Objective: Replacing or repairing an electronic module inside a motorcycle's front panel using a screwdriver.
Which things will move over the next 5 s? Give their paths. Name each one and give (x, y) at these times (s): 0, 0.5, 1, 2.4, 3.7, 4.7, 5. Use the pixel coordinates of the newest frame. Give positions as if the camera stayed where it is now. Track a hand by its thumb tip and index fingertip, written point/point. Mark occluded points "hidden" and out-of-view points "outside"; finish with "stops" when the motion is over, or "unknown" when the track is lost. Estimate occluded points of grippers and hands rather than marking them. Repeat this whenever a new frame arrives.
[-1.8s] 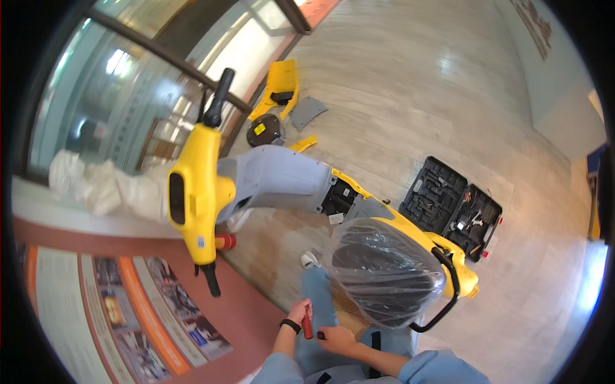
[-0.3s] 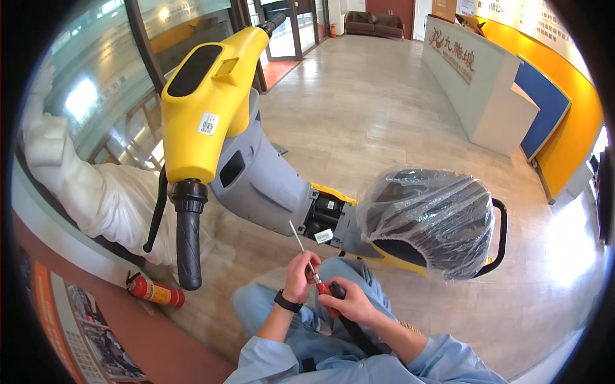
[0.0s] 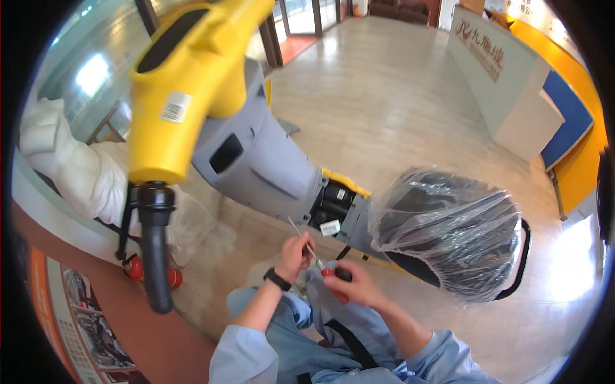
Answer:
red-handled screwdriver: (320, 264) (300, 265) (309, 267) (309, 258) (309, 258) (309, 260) (308, 254)
pair of black-handled screwdrivers: (343, 274) (344, 230) (339, 212) (336, 220) (343, 217) (338, 217) (340, 222)
left hand: (304, 233)/(311, 248) (306, 237)/(306, 248) (315, 250)/(321, 252) (322, 237)/(325, 243) (323, 239)/(328, 245) (317, 240)/(324, 243) (311, 238)/(316, 239)
right hand: (325, 282)/(331, 283) (340, 225)/(339, 229) (335, 206)/(335, 210) (334, 219)/(335, 217) (341, 218)/(340, 213) (335, 217)/(335, 214) (339, 221)/(339, 217)

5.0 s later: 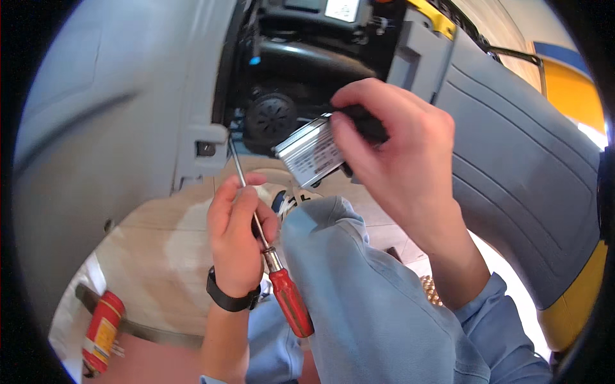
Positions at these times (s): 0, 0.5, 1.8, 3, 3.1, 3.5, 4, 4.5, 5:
red-handled screwdriver: (270, 255) (234, 240) (240, 257) (232, 258) (232, 256) (250, 258) (249, 251) (235, 255) (266, 263)
pair of black-handled screwdrivers: (357, 122) (307, 144) (306, 140) (314, 136) (313, 136) (319, 135) (315, 137) (310, 141) (319, 128)
left hand: (253, 189)/(268, 181) (206, 175)/(222, 188) (220, 183)/(232, 213) (215, 176)/(221, 208) (213, 176)/(220, 207) (227, 175)/(235, 205) (215, 174)/(228, 202) (212, 173)/(219, 205) (245, 183)/(259, 218)
right hand: (349, 115)/(349, 101) (305, 143)/(314, 140) (302, 139)/(301, 124) (309, 133)/(307, 115) (307, 133)/(304, 117) (310, 132)/(308, 116) (313, 134)/(325, 138) (307, 136)/(317, 135) (310, 127)/(313, 116)

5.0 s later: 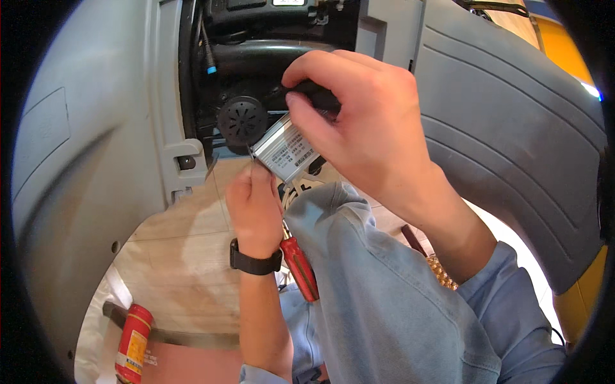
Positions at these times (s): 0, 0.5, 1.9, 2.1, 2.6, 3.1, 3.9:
red-handled screwdriver: (284, 232) (269, 240) (297, 239) (301, 242) (306, 246) (303, 245) (290, 231)
pair of black-handled screwdrivers: (312, 96) (325, 100) (329, 70) (329, 70) (326, 69) (356, 72) (395, 93)
left hand: (256, 160)/(273, 191) (250, 174)/(258, 203) (268, 173)/(285, 202) (273, 174)/(283, 201) (279, 177)/(284, 195) (308, 209)/(302, 226) (311, 203)/(302, 182)
right hand: (304, 96)/(305, 86) (324, 100)/(319, 86) (321, 76)/(309, 56) (324, 76)/(313, 61) (321, 76)/(302, 60) (359, 77)/(355, 61) (391, 100)/(392, 74)

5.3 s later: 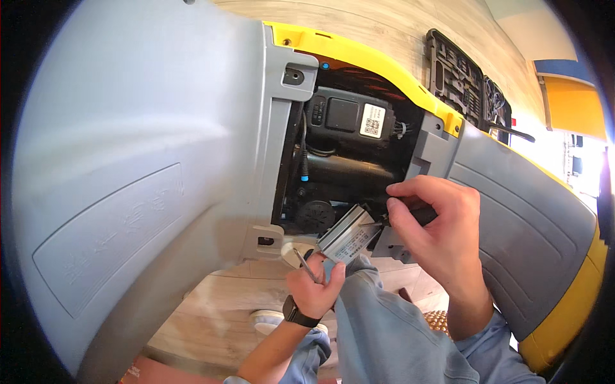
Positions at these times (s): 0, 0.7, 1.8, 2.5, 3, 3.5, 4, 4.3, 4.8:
pair of black-handled screwdrivers: (404, 213) (388, 218) (374, 218) (371, 216) (372, 218) (377, 212) (377, 215) (376, 215) (372, 215)
right hand: (397, 202)/(397, 192) (380, 210)/(383, 208) (372, 206)/(375, 202) (368, 202)/(372, 200) (369, 206)/(374, 203) (371, 201)/(372, 199) stops

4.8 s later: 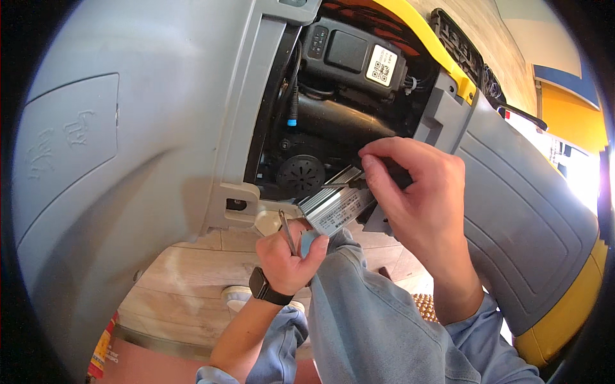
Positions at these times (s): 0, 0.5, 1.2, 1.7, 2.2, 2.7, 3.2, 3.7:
red-handled screwdriver: (293, 250) (289, 253) (295, 258) (278, 267) (278, 284) (277, 286) (278, 290) (281, 292)
pair of black-handled screwdrivers: (375, 175) (392, 181) (392, 174) (392, 169) (383, 180) (380, 164) (374, 170) (378, 176)
left hand: (326, 236)/(313, 229) (326, 239)/(311, 217) (313, 239)/(308, 235) (288, 238)/(290, 245) (308, 224)/(305, 247) (298, 231)/(297, 243) (298, 240)/(295, 241) (298, 235)/(296, 246)
right hand: (376, 160)/(378, 154) (401, 168)/(400, 161) (419, 157)/(408, 139) (400, 144)/(399, 140) (384, 156)/(384, 146) (379, 142)/(378, 127) (371, 150)/(373, 144) (375, 155)/(379, 149)

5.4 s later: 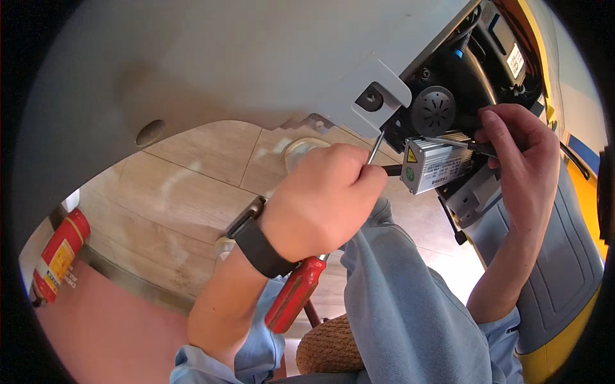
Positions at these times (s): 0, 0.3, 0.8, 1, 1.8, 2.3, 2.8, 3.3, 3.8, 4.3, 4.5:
red-handled screwdriver: (327, 245) (341, 178) (376, 176) (383, 168) (389, 158) (370, 150) (375, 134) (360, 157) (330, 265) outside hidden
pair of black-handled screwdrivers: (479, 136) (476, 138) (474, 137) (477, 137) (479, 143) (472, 142) (470, 139) (474, 141) (508, 190) (477, 351) outside
small black screw: hidden hidden hidden hidden hidden hidden hidden hidden (376, 235) outside hidden
left hand: (369, 184)/(362, 185) (353, 168)/(337, 177) (365, 170)/(384, 139) (365, 166)/(378, 130) (377, 156)/(384, 135) (382, 144)/(374, 125) (381, 138)/(372, 119) (377, 143)/(374, 135) (377, 239)/(369, 227) outside unknown
right hand: (487, 115)/(484, 113) (485, 114)/(481, 111) (486, 116)/(480, 111) (485, 118)/(480, 113) (489, 125)/(486, 122) (483, 125)/(481, 122) (480, 123)/(481, 118) (488, 125)/(487, 121) (529, 187)/(527, 181) (494, 339)/(495, 335) outside

